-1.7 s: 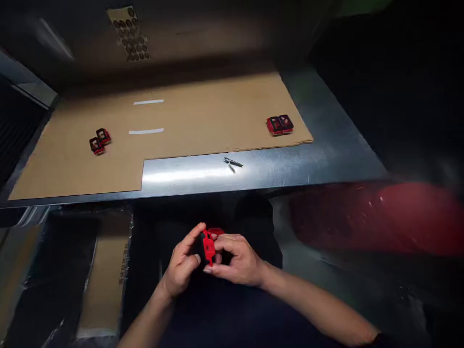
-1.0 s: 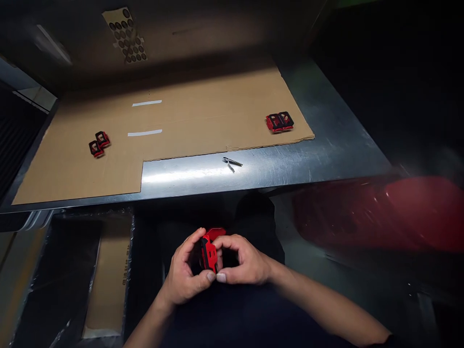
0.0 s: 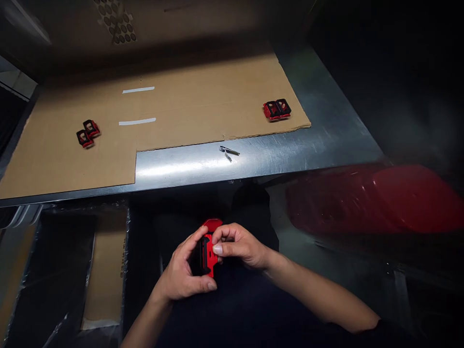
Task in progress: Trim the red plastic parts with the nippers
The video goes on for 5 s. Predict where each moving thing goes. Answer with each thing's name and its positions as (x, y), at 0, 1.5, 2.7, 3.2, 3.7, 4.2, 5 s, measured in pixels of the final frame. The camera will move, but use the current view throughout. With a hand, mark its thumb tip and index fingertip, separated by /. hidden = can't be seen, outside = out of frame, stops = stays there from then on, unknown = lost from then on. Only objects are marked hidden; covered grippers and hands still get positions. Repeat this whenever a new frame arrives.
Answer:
red and black plastic watch case: (207, 255) (206, 249) (205, 250) (206, 251) (211, 252) (213, 249) (220, 258)
left hand: (213, 285)/(204, 228) (219, 268)/(205, 229) (212, 266)/(199, 227) (212, 265)/(198, 228) (211, 263)/(188, 225) (210, 259)/(193, 223) (212, 267)/(205, 231)
right hand: (213, 249)/(214, 250) (214, 259)/(212, 262) (210, 260)/(206, 257) (214, 250)/(206, 251) (217, 243)/(212, 244) (217, 248)/(214, 246) (230, 263)/(222, 257)

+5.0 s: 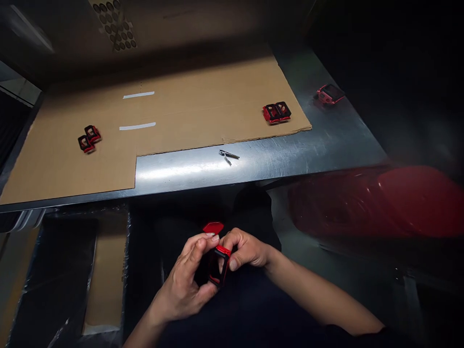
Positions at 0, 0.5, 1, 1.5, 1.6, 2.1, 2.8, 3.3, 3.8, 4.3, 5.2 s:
red and black plastic watch case: (220, 265) (222, 273) (219, 270) (203, 257) (202, 254) (195, 263) (206, 272) (212, 272) (213, 269) (209, 265) (201, 263)
small metal nippers: (228, 156) (228, 156) (228, 156) (228, 156) (228, 156) (228, 158) (226, 262) (227, 278) (227, 277) (223, 276) (211, 157)
left hand: (212, 274)/(204, 238) (223, 296)/(205, 238) (220, 290)/(207, 239) (207, 276)/(204, 231) (209, 274)/(201, 230) (200, 296)/(187, 235) (205, 288)/(195, 238) (211, 287)/(204, 237) (212, 280)/(205, 237) (212, 278)/(202, 235) (207, 268)/(190, 255)
right hand: (230, 271)/(222, 264) (232, 270)/(225, 267) (231, 276)/(224, 266) (212, 266)/(206, 264) (210, 265)/(203, 264) (224, 168)/(232, 153) (240, 261)/(227, 255) (235, 287)/(229, 288) (234, 288)/(227, 286) (233, 288)/(220, 286) (204, 259)/(202, 266)

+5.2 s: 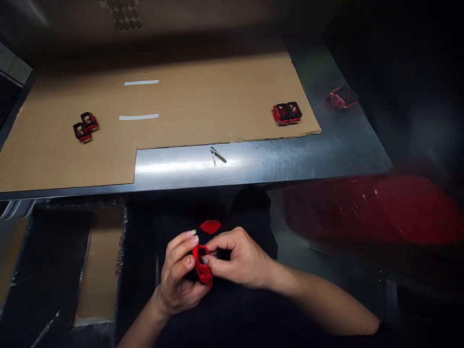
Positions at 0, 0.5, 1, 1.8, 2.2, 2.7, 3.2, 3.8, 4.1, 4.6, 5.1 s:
red and black plastic watch case: (203, 267) (205, 270) (207, 273) (207, 282) (204, 283) (202, 284) (200, 282) (199, 281) (197, 281) (193, 272) (197, 269)
left hand: (207, 271)/(193, 259) (205, 268)/(198, 262) (204, 273)/(202, 272) (205, 276)/(199, 279) (205, 279)/(197, 278) (206, 282)/(193, 276) (204, 283)/(191, 274) (204, 282)/(190, 274) (205, 287)/(184, 268) (205, 297)/(179, 257) (210, 289)/(185, 254)
right hand: (206, 262)/(204, 269) (212, 263)/(216, 277) (210, 265)/(224, 278) (214, 277)/(223, 291) (211, 277)/(218, 290) (220, 277)/(200, 287) (217, 276)/(194, 279) (211, 280)/(197, 278) (214, 258)/(196, 248) (209, 265)/(197, 252) (211, 295)/(200, 283)

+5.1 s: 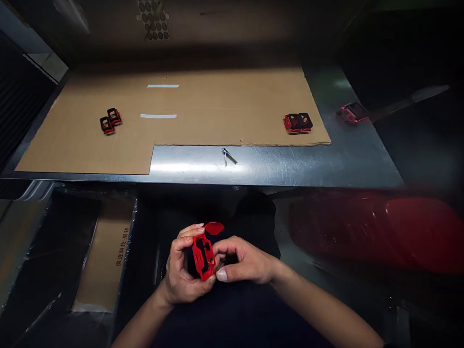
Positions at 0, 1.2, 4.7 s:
red and black plastic watch case: (204, 256) (198, 248) hidden
red and black plastic watch case: (353, 114) (353, 114) (327, 139)
left hand: (215, 277)/(194, 240) (209, 272)/(189, 228) unknown
right hand: (217, 280)/(206, 270) (210, 275)/(207, 257) (308, 143)/(315, 128)

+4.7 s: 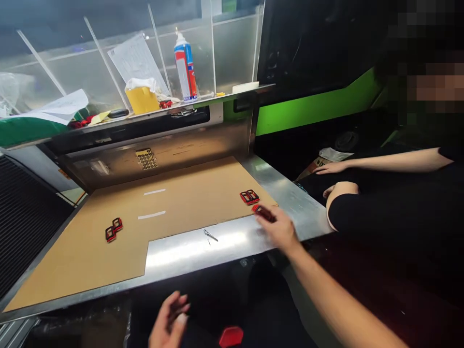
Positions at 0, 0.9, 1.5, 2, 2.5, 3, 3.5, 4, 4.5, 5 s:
red and black plastic watch case: hidden (192, 333) (196, 344) outside outside outside outside outside outside outside
red and black plastic watch case: (264, 213) (205, 325) (212, 324) (211, 335) (212, 335) (214, 340) (212, 335) (210, 334) (209, 335) (216, 337)
right hand: (256, 217)/(256, 206) outside/(200, 308) outside/(207, 306) outside/(205, 313) (229, 331)/(221, 328) (219, 340)/outside outside outside outside/(214, 337) outside

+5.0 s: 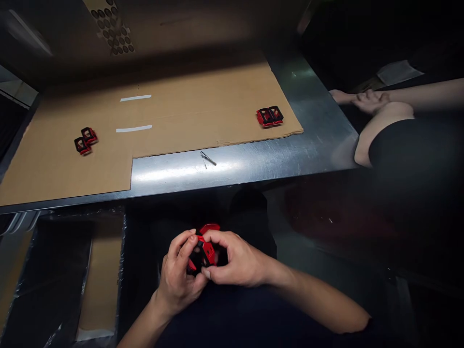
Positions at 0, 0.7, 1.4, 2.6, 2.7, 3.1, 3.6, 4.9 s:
red and black plastic watch case: (206, 251) (204, 254) (205, 247) (206, 256) (205, 257) (206, 261) (206, 251) (210, 262)
small metal nippers: (207, 159) (207, 159) (207, 159) (207, 159) (207, 159) (207, 159) (207, 159) (226, 267)
left hand: (202, 260)/(197, 235) (202, 262)/(195, 234) (204, 257)/(176, 238) (214, 283)/(172, 231) (214, 283)/(172, 230) (217, 285)/(174, 234) (205, 263)/(201, 230) (217, 279)/(203, 237)
right hand: (207, 271)/(202, 257) (224, 279)/(199, 252) (204, 266)/(200, 243) (215, 255)/(200, 247) (214, 255)/(199, 249) (213, 257)/(199, 253) (202, 259)/(206, 251) (229, 280)/(223, 277)

